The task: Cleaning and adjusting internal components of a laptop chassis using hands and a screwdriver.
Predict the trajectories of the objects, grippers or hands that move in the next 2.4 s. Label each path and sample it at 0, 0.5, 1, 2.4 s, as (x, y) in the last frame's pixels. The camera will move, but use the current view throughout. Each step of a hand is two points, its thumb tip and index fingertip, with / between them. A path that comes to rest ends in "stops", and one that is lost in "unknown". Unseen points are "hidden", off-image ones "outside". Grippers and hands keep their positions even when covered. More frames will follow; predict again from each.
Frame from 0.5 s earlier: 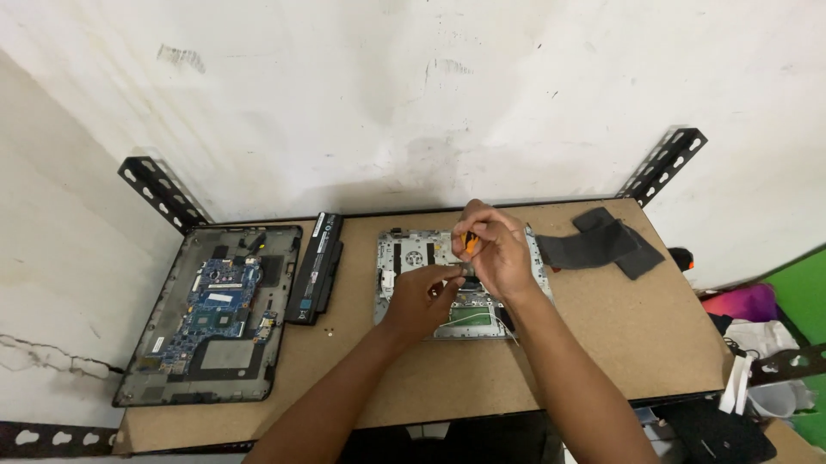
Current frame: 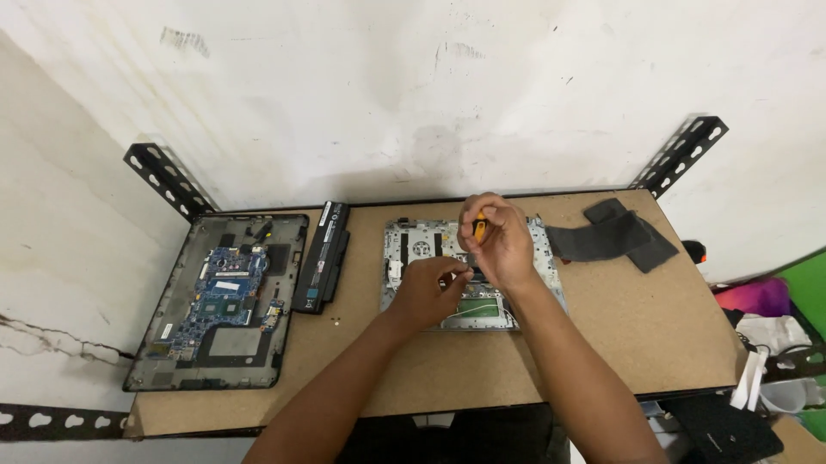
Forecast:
orange-handled screwdriver: (479, 231) (489, 229) (479, 240) (463, 240)
left hand: (466, 274)/(470, 268) (466, 239)/(457, 213) (483, 202)/(502, 207) (459, 215)/(477, 221)
right hand: (483, 211)/(469, 219) (488, 213)/(478, 227) (491, 223)/(472, 253) (456, 268)/(460, 273)

